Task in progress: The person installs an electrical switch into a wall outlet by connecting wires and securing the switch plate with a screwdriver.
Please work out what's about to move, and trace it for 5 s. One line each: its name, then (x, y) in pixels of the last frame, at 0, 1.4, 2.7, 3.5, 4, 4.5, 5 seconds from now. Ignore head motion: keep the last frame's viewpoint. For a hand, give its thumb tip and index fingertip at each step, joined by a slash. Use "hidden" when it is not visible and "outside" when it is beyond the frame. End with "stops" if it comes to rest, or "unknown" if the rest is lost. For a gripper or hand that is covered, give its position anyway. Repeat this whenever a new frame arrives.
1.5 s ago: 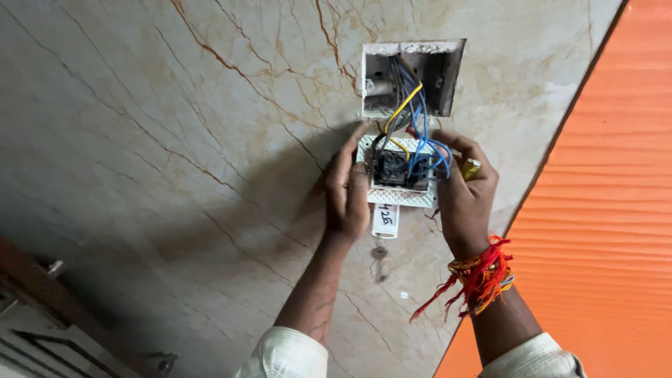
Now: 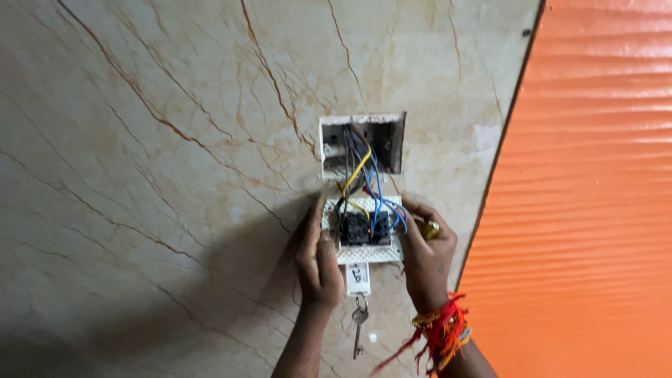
yellow screwdriver: (428, 230) (428, 240) (426, 246) (427, 247) (428, 246) (421, 246) (421, 247)
right hand: (403, 212)/(402, 202) (404, 220)/(402, 211) (404, 227)/(403, 216) (406, 228)/(405, 215) (404, 227)/(404, 215) (398, 227)/(397, 215) (398, 228)/(397, 216)

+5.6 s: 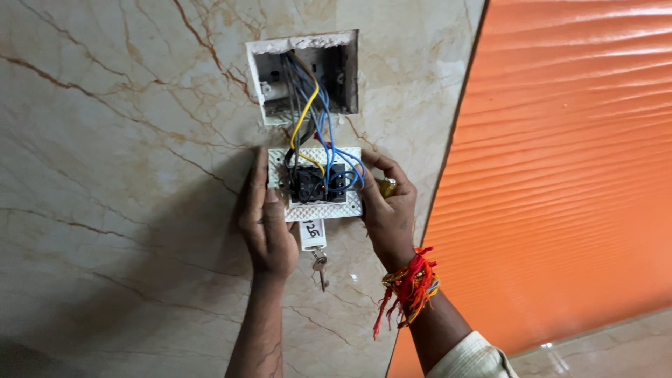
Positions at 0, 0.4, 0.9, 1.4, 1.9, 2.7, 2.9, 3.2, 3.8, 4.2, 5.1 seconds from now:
left hand: (269, 192)/(264, 151) (272, 191)/(267, 152) (270, 191)/(265, 151) (271, 192)/(265, 152) (269, 193)/(265, 153) (271, 193)/(268, 153) (272, 192)/(268, 152) (272, 193)/(268, 154) (272, 194)/(269, 153) (273, 195)/(269, 155) (263, 178)/(255, 145)
right hand: (360, 169)/(356, 156) (364, 170)/(362, 153) (364, 171)/(362, 154) (364, 171)/(362, 156) (363, 171)/(362, 157) (363, 173)/(362, 158) (363, 172)/(361, 158) (364, 173)/(362, 159) (365, 174)/(364, 158) (366, 174)/(365, 158) (372, 176)/(367, 171)

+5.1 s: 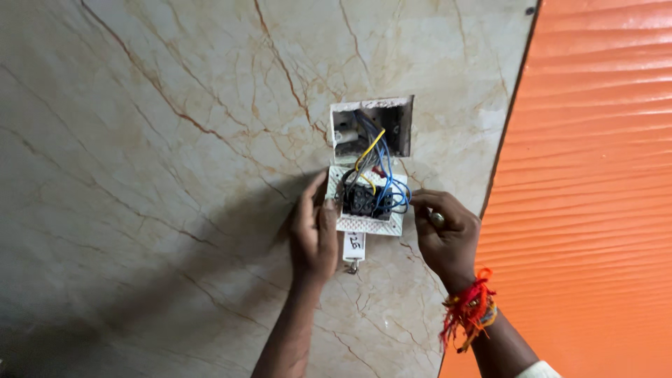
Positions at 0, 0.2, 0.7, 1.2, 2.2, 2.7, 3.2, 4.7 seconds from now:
white switch plate with key tag: (366, 202) (361, 207) (375, 203) (382, 183) (382, 187) (384, 146) (367, 148) (351, 131)
yellow screwdriver: (436, 219) (442, 221) (450, 181) (447, 135) (444, 158) (450, 111) (438, 87) (425, 142)
bundle of blue, yellow and black wires: (372, 154) (372, 154) (374, 156) (378, 143) (377, 148) (375, 119) (368, 116) hidden
left hand: (328, 201)/(323, 174) (321, 196)/(318, 179) (341, 176)/(345, 162) (334, 180)/(343, 167) (347, 169)/(351, 157) (341, 122)/(340, 114) (323, 147)/(320, 137) (318, 119)/(301, 86)
right hand: (420, 205)/(416, 200) (408, 209)/(410, 195) (412, 173)/(411, 164) (408, 141)/(409, 136) (405, 161)/(404, 156) (407, 124)/(408, 117) (396, 107)/(406, 101) (392, 131)/(405, 100)

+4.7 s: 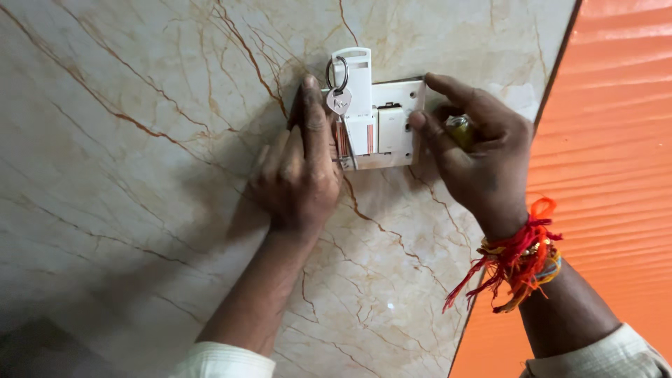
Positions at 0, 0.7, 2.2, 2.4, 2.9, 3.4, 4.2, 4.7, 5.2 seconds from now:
white switch plate with key tag: (368, 126) (367, 116) (379, 110) (383, 107) (392, 104) (385, 105) (385, 117) (382, 119) (372, 116)
yellow screwdriver: (459, 130) (442, 120) (463, 112) (470, 133) (392, 172) (513, 144) (464, 142) (438, 152) (480, 138)
small metal screw: hidden hidden hidden hidden hidden hidden (428, 128) (422, 123) (415, 119)
left hand: (326, 115)/(303, 77) (316, 106)/(313, 67) (368, 156)/(324, 94) (339, 158)/(325, 84) (347, 149)/(332, 81) (366, 157)/(319, 73) (353, 164)/(320, 71) (379, 171)/(317, 80) (362, 168)/(304, 78)
right hand: (417, 120)/(431, 81) (411, 100)/(414, 71) (424, 86)/(442, 96) (424, 101)/(440, 107) (338, 170)/(338, 158) (461, 119)/(469, 117) (435, 137)/(439, 119) (412, 135)/(421, 123) (431, 126)/(423, 116)

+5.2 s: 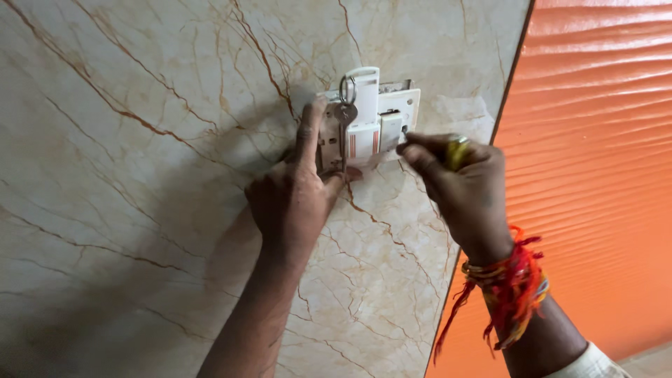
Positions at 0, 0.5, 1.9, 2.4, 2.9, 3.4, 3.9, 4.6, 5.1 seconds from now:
white switch plate with key tag: (368, 133) (373, 135) (383, 159) (385, 165) (387, 172) (409, 206) (389, 212) stops
yellow screwdriver: (456, 153) (447, 144) hidden hidden (441, 160) (450, 191) (446, 194) (440, 200) (441, 199)
bundle of blue, yellow and black wires: hidden hidden (373, 119) (373, 119) (373, 119) (416, 166) (408, 159) (411, 177) (397, 164)
left hand: (354, 178)/(313, 99) (341, 184)/(320, 115) unknown
right hand: (417, 143)/(409, 135) (405, 142)/(422, 109) (398, 170)/(395, 155) (394, 171)/(390, 159) (408, 175)/(404, 167) (416, 194)/(416, 189) (409, 195)/(418, 192) (412, 204)/(410, 191) (411, 199)/(412, 188)

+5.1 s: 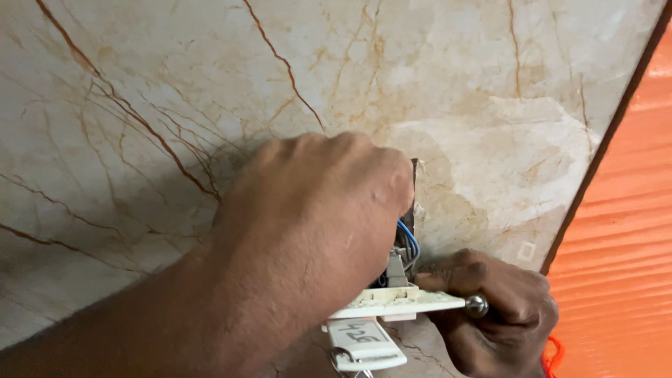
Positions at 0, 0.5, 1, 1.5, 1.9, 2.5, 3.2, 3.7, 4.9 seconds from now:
white switch plate with key tag: (386, 305) (373, 270) (364, 250) (356, 254) (352, 228) (316, 237) (304, 250) (285, 249) (258, 234)
yellow screwdriver: (476, 307) (482, 270) (476, 257) (468, 261) (505, 237) outside (471, 373) outside (402, 313)
bundle of blue, yellow and black wires: (405, 238) (383, 217) (354, 194) (346, 198) hidden hidden hidden hidden hidden
small metal screw: hidden hidden hidden hidden hidden (369, 252) (372, 256) (351, 261) (357, 222)
left hand: (365, 212)/(361, 222) (329, 218)/(324, 247) (243, 240)/(290, 208) (279, 280)/(274, 255) (265, 251)/(268, 261) (253, 233)/(252, 267) (243, 242)/(242, 271) (230, 243)/(218, 280) (216, 225)/(209, 267)
right hand: (428, 290)/(428, 279) (420, 266)/(431, 265) (418, 264)/(422, 242) (416, 261)/(422, 239) (420, 235)/(442, 237) outside (442, 365)/outside (388, 374)/outside (344, 310)/(413, 287)

